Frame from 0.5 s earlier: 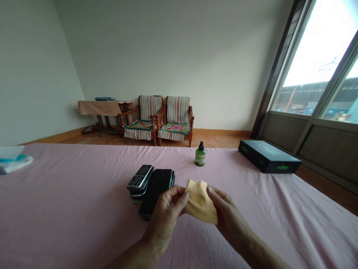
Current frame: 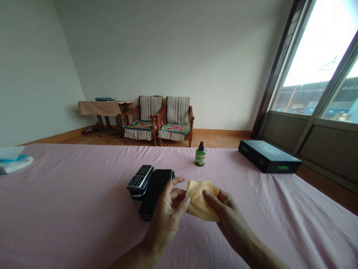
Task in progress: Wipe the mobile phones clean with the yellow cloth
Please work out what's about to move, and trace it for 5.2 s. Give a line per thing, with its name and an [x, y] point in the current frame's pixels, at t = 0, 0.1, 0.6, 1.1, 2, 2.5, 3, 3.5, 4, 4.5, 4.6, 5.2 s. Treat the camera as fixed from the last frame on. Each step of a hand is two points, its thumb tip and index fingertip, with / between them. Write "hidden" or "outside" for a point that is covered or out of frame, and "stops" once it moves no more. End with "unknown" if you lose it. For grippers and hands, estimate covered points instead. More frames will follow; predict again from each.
yellow cloth: [201, 200] [201, 200] [201, 201] [201, 208] [199, 220] [203, 212] [203, 213] [214, 196] [217, 191] [211, 198] [211, 199] [210, 206]
black smartphone: [156, 190] [156, 190] [156, 190] [156, 190] [156, 190] [156, 190] [157, 192] [176, 217] [199, 227] [198, 225] stops
left hand: [195, 196]/[188, 181] [195, 196]/[186, 178] [194, 201]/[192, 183] [190, 200]/[186, 179] [184, 202]/[185, 186] [167, 212]/[162, 195] [162, 206]/[162, 195] [182, 237]/[185, 217] outside/[204, 239] [189, 268]/[195, 246] [193, 266]/[195, 245] [197, 265]/[194, 246]
right hand: [206, 191]/[196, 190] [206, 191]/[196, 190] [205, 193]/[197, 191] [197, 205]/[191, 201] [194, 206]/[192, 215] [198, 197]/[199, 208] [197, 197]/[199, 208] [212, 185]/[211, 193] [214, 182]/[214, 189] [209, 196]/[213, 206] [212, 198]/[214, 207] [217, 211]/[217, 218]

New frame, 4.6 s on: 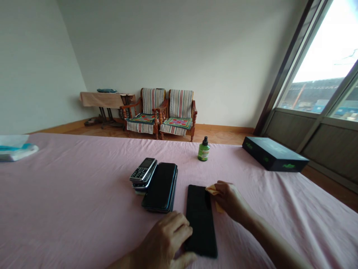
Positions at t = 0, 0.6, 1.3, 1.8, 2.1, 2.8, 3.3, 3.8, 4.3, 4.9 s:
yellow cloth: [214, 194] [213, 201] [210, 194] [208, 190] [199, 191] [194, 195] [196, 215] [197, 198] [198, 186] [188, 197]
black smartphone: [201, 218] [201, 217] [204, 219] [204, 221] [203, 221] [204, 223] [205, 223] [204, 224] [198, 209] [197, 210]
left hand: [195, 256]/[198, 238] [199, 256]/[197, 238] outside/[202, 243] outside/[202, 241] outside/[202, 242] [201, 268]/[203, 243] outside/[202, 247] outside/[202, 244] [195, 243]/[199, 224] [195, 245]/[199, 224]
right hand: [214, 193]/[216, 202] [220, 205]/[219, 212] [216, 199]/[216, 206] [212, 190]/[212, 199] [202, 191]/[202, 200] [198, 195]/[195, 202] [200, 216]/[200, 229] [201, 198]/[196, 204] [200, 188]/[196, 193] [191, 197]/[189, 203]

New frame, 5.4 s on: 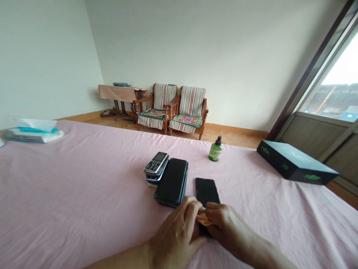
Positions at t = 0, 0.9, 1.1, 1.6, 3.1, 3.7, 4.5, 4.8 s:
yellow cloth: [204, 218] [228, 182] [219, 189] [217, 206] [203, 192] [203, 189] [211, 187] [214, 202]
black smartphone: [209, 202] [211, 208] stops
left hand: [199, 237]/[207, 214] [205, 247]/[207, 225] stops
right hand: [210, 224]/[206, 233] [226, 183]/[220, 186] [223, 192]/[215, 188] [218, 201]/[210, 209] [208, 190]/[198, 194] [208, 187]/[197, 189] [213, 185]/[204, 188] [216, 199]/[206, 203]

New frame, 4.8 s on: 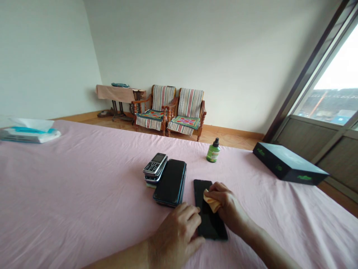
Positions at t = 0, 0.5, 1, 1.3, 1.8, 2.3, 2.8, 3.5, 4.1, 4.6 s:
yellow cloth: [212, 202] [225, 223] [217, 191] [224, 209] [237, 248] [217, 189] [219, 201] [237, 241] [211, 189] [218, 218]
right hand: [214, 199]/[204, 203] [220, 220]/[211, 228] [218, 192]/[211, 195] [225, 208]/[214, 211] [231, 239]/[220, 243] [220, 190]/[209, 189] [219, 197]/[210, 202] [227, 235]/[217, 239] [211, 187]/[205, 191] [217, 215]/[208, 219]

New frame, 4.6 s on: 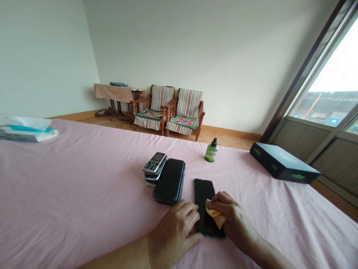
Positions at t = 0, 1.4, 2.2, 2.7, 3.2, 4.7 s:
yellow cloth: [216, 215] [207, 191] [224, 248] [206, 187] [204, 200] [202, 208]
right hand: [215, 212]/[206, 216] [209, 189]/[200, 191] [214, 240]/[208, 249] [207, 184]/[200, 187] [207, 199]/[195, 199] [206, 207]/[195, 211]

